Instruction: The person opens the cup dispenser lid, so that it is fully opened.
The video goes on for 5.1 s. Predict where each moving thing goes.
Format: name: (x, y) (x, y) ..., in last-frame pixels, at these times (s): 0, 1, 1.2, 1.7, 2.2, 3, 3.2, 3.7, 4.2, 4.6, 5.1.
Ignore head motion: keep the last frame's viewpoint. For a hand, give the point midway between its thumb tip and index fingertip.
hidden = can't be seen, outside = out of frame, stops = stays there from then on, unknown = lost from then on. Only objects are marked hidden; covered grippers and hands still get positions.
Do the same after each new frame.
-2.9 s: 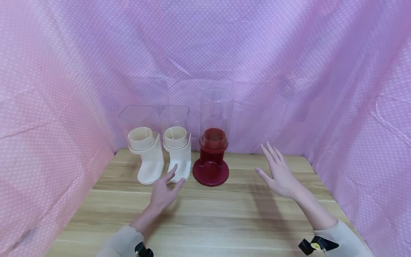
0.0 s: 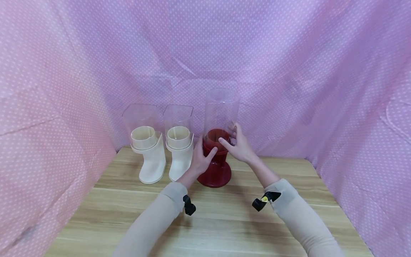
red cup dispenser base: (216, 158) (218, 174) (219, 179) (218, 189) (216, 196) (215, 203) stops
clear cylindrical dispenser lid: (220, 118) (226, 132) (226, 135) (225, 145) (223, 151) (223, 157) stops
left hand: (208, 139) (213, 154) (214, 159) (213, 170) (207, 176) (206, 184) (208, 184) (211, 185) (214, 189) (208, 181) (210, 178)
right hand: (224, 130) (228, 144) (229, 149) (229, 158) (228, 166) (231, 167) (238, 143) (224, 136) (229, 135) (240, 142) (230, 153)

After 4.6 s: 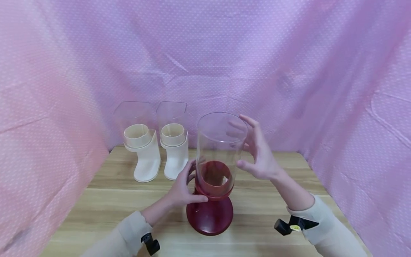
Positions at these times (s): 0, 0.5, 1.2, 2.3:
red cup dispenser base: (212, 199) (212, 198) (208, 196) (207, 191)
left hand: (204, 178) (205, 174) (201, 168) (202, 165)
right hand: (235, 137) (225, 149) (229, 145) (222, 143)

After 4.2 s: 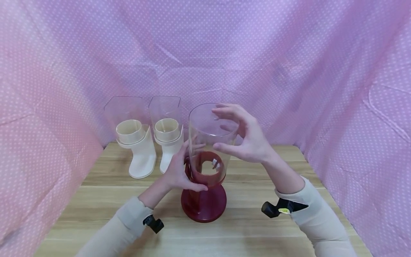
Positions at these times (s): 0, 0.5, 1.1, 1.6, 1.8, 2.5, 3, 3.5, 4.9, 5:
clear cylindrical dispenser lid: (212, 143) (214, 143) (214, 140) (215, 141) (218, 137) (249, 110) (270, 127) (267, 145) (256, 144) (255, 144)
left hand: (200, 163) (203, 164) (202, 164) (202, 165) (202, 163) (201, 162) (209, 164) (214, 159) (215, 163) (215, 162)
right hand: (212, 129) (215, 130) (215, 123) (218, 125) (222, 117) (266, 91) (283, 106) (273, 129) (261, 132) (261, 132)

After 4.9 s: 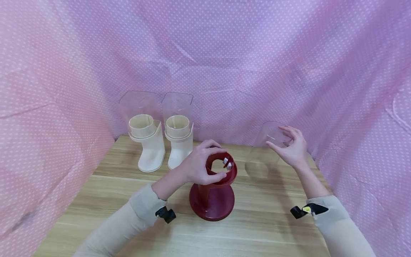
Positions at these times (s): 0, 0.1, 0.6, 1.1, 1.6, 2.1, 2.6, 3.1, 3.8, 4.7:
red cup dispenser base: (214, 185) (214, 185) (215, 186) (212, 188) (211, 186) (211, 185) (212, 183) (215, 175) (217, 157) (218, 150)
left hand: (226, 165) (226, 165) (228, 167) (224, 171) (224, 165) (222, 164) (223, 161) (224, 153) (224, 135) (226, 126)

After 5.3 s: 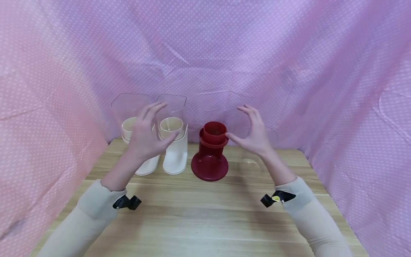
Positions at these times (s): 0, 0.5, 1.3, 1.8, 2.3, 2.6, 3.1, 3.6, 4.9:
cream cup dispenser with clear cover: (173, 133) (173, 133) (173, 135) (173, 135) (174, 136) (177, 142) (204, 159) (214, 165) (214, 171)
left hand: (170, 117) (159, 115) (161, 115) (161, 115) (162, 114) (165, 122) (192, 143) (205, 152) (202, 156)
right hand: (231, 121) (192, 116) (180, 115) (180, 118) (181, 118) (188, 123) (217, 145) (228, 155) (232, 158)

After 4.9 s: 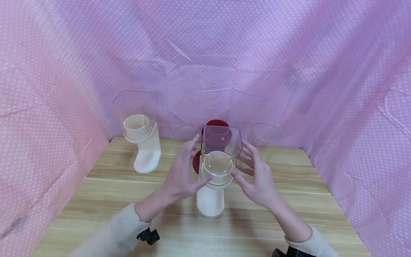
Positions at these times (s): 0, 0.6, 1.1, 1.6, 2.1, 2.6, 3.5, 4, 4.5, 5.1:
left hand: (204, 155) (210, 146) (208, 146) (206, 147) (208, 154) (201, 144) (207, 155) (208, 167) stops
right hand: (235, 158) (235, 148) (239, 143) (238, 148) (237, 143) (245, 144) (239, 139) (213, 132) (206, 148) (204, 149)

